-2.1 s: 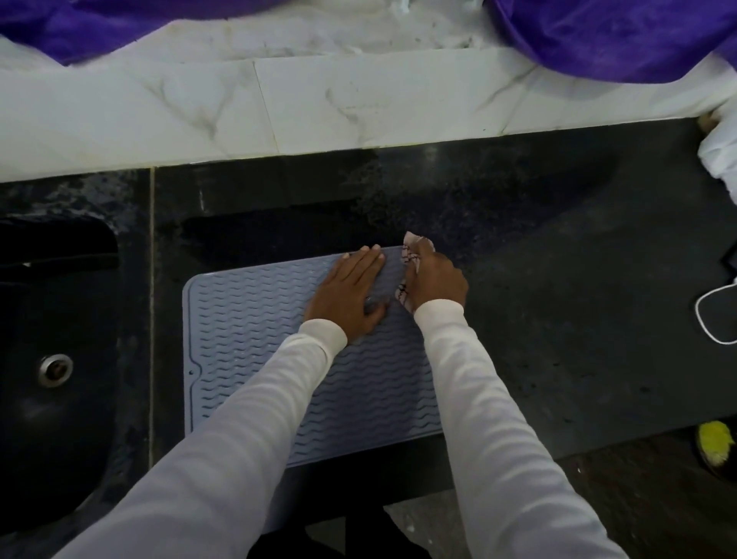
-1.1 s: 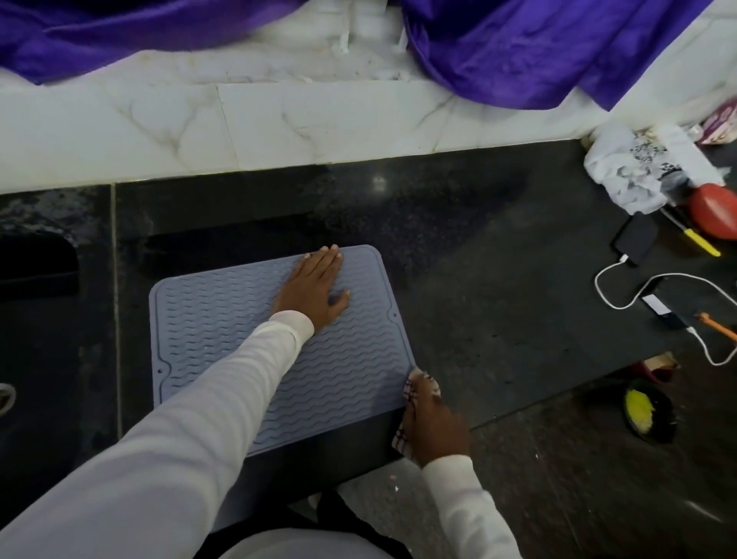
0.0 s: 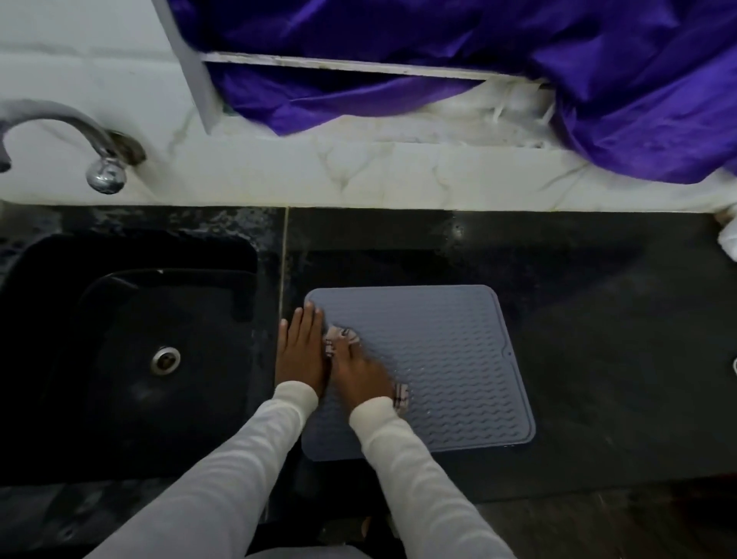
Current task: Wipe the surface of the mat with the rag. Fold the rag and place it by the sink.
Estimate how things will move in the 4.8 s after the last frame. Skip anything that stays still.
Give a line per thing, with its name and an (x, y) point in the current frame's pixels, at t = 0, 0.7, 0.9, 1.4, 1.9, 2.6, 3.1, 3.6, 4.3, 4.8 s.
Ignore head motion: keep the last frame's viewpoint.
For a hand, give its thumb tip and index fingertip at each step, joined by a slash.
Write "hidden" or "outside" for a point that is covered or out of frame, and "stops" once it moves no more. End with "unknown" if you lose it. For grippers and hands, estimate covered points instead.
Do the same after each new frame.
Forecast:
checked rag: (349, 352) (336, 369) (344, 379) (493, 415) (352, 402) (515, 423) (437, 417) (392, 460) (389, 485) (392, 486)
left hand: (321, 340)/(313, 315) (317, 334)/(311, 307) (317, 334)/(311, 307) (317, 333)/(312, 307) (317, 334)/(312, 308) (319, 335)/(312, 308) (429, 376)/(427, 356) (368, 472)/(347, 451) (336, 522)/(355, 496) (309, 406)/(308, 380)
right hand: (345, 391)/(346, 356) (338, 388)/(343, 361) (345, 415)/(353, 371) (500, 370)/(508, 352) (349, 433)/(351, 398) (517, 397)/(528, 385) (439, 388)/(436, 372) (423, 484)/(417, 453) (431, 497)/(424, 475) (503, 387)/(522, 354)

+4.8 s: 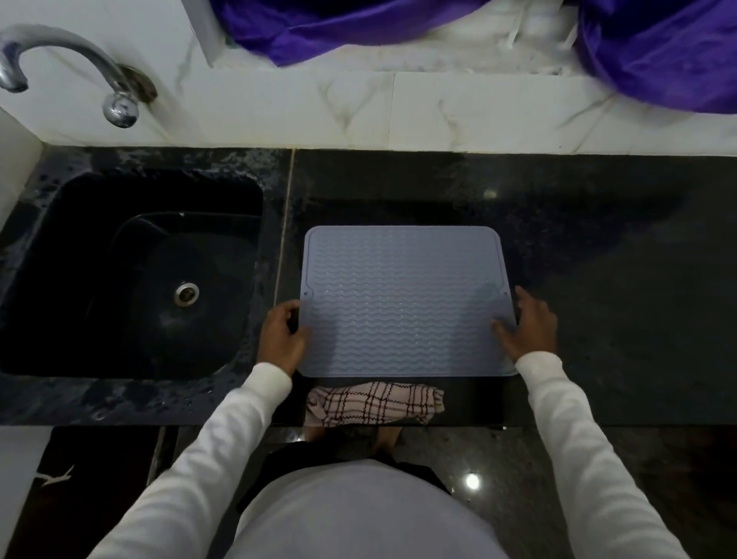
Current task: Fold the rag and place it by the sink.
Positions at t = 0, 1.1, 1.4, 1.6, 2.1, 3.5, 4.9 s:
grey-blue silicone mat: (405, 296) (414, 296) (403, 247) (395, 210) (385, 223) (389, 232) (388, 220)
left hand: (302, 329)/(302, 306) (322, 283)/(313, 240) (307, 223)/(290, 182) (302, 183)/(286, 148) (299, 209)/(296, 177) (304, 215)/(293, 191) (295, 270)/(294, 254)
right hand: (494, 325)/(518, 294) (505, 259)/(490, 239) (502, 210)/(492, 187) (490, 177)/(485, 153) (464, 198)/(460, 184) (468, 210)/(468, 195) (470, 268)/(466, 250)

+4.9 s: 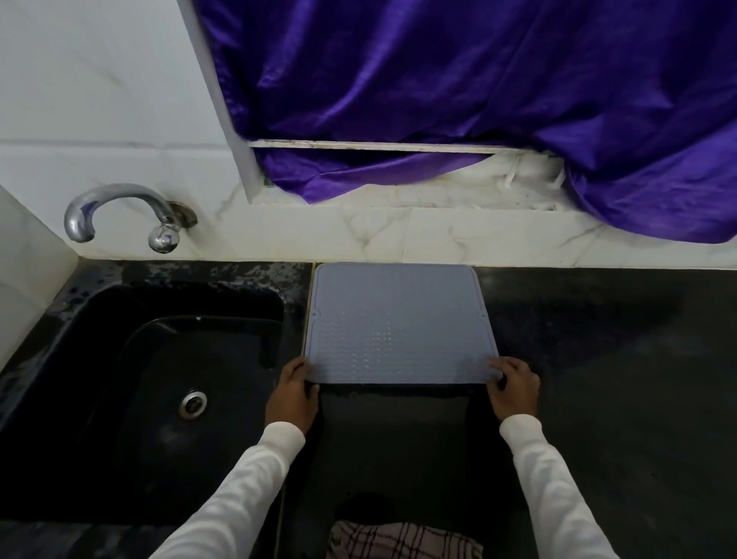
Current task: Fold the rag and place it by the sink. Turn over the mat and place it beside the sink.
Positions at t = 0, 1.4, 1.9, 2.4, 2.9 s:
checked rag: (403, 543) (320, 464) (92, 449) outside outside
grey-blue silicone mat: (398, 320) (408, 305) stops
left hand: (314, 390)/(314, 371) (278, 516)/(277, 505) (36, 523)/(31, 498) outside outside
right hand: (492, 387)/(487, 367) (353, 461)/(340, 438) (122, 412)/(93, 412) outside (16, 397)/outside

